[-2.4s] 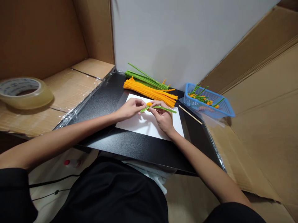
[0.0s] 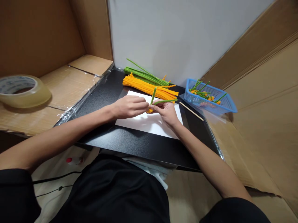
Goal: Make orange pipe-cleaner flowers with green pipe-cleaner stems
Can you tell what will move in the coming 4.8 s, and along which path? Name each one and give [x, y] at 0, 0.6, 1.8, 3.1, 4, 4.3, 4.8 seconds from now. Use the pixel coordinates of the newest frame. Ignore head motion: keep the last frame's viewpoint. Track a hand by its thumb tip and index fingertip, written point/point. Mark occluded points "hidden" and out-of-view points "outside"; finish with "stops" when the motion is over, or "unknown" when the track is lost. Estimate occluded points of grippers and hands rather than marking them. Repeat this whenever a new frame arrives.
left hand: [147, 113]/[145, 113] [150, 102]/[147, 104] [153, 106]/[149, 106] [150, 103]/[148, 104] [152, 106]/[150, 103] [151, 104]/[148, 102] [152, 105]/[149, 105]
right hand: [150, 107]/[151, 106] [152, 106]/[152, 104] [153, 106]/[152, 105] [152, 102]/[150, 101] stops

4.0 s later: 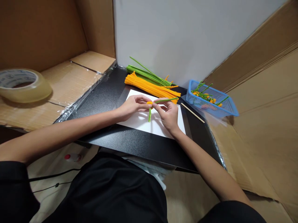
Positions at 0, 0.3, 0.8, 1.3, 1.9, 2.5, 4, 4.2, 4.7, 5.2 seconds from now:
left hand: [154, 106]/[152, 103] [153, 104]/[150, 102] [154, 105]/[150, 105] [153, 104]/[151, 103] [152, 99]/[151, 102] [151, 104]/[148, 101] [152, 106]/[147, 101] [152, 106]/[148, 102] [154, 106]/[151, 103] [156, 105]/[151, 104]

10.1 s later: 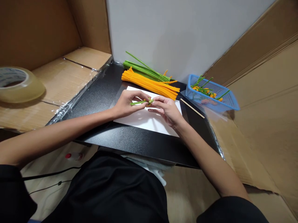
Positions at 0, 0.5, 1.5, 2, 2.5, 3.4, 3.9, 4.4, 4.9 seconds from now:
orange pipe-cleaner flower with green stem: [149, 102] [149, 103] [147, 103] [148, 105] [149, 101] [148, 106] [149, 106] [147, 110] [151, 99]
left hand: [148, 105]/[150, 101] [147, 106]/[148, 106] [152, 103]/[149, 101] [152, 105]/[150, 102] [152, 101]/[148, 97] [149, 103]/[146, 104] [148, 104]/[146, 106] [148, 106]/[146, 107] [151, 100]/[147, 103]
right hand: [151, 102]/[153, 102] [152, 101]/[155, 101] [149, 103]/[150, 105] [150, 104]/[151, 107] [149, 101]/[150, 98] [148, 101]/[148, 100] [148, 106]/[144, 103] [148, 109]/[144, 106] [152, 100]/[149, 95]

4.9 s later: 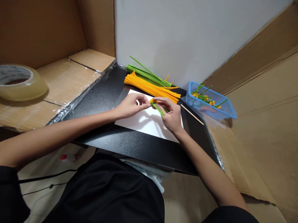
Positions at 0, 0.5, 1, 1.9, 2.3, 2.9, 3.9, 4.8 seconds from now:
left hand: [153, 105]/[148, 107] [152, 105]/[148, 105] [151, 106]/[149, 105] [150, 105]/[148, 103] [148, 105]/[148, 101] [149, 105]/[148, 102] [152, 111]/[149, 106] [151, 106]/[148, 103]
right hand: [155, 105]/[152, 100] [154, 105]/[153, 103] [152, 106]/[152, 107] [151, 105]/[153, 107] [151, 108]/[151, 109] [153, 108]/[153, 108] [152, 105]/[153, 105] [153, 109]/[147, 106]

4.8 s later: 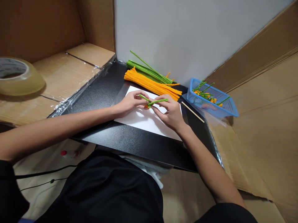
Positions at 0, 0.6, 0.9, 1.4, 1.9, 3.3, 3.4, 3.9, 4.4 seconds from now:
left hand: [151, 103]/[149, 100] [153, 101]/[149, 99] [154, 101]/[150, 98] [153, 100]/[148, 95] [154, 102]/[150, 100] [154, 103]/[149, 101] [154, 103]/[149, 101] [150, 104]/[148, 103] [149, 105]/[148, 108]
right hand: [153, 106]/[147, 103] [153, 104]/[149, 103] [154, 101]/[153, 100] [153, 102]/[150, 99] [153, 102]/[152, 100] [154, 103]/[151, 102] [154, 103]/[151, 102] [153, 102]/[150, 104] [150, 101]/[153, 109]

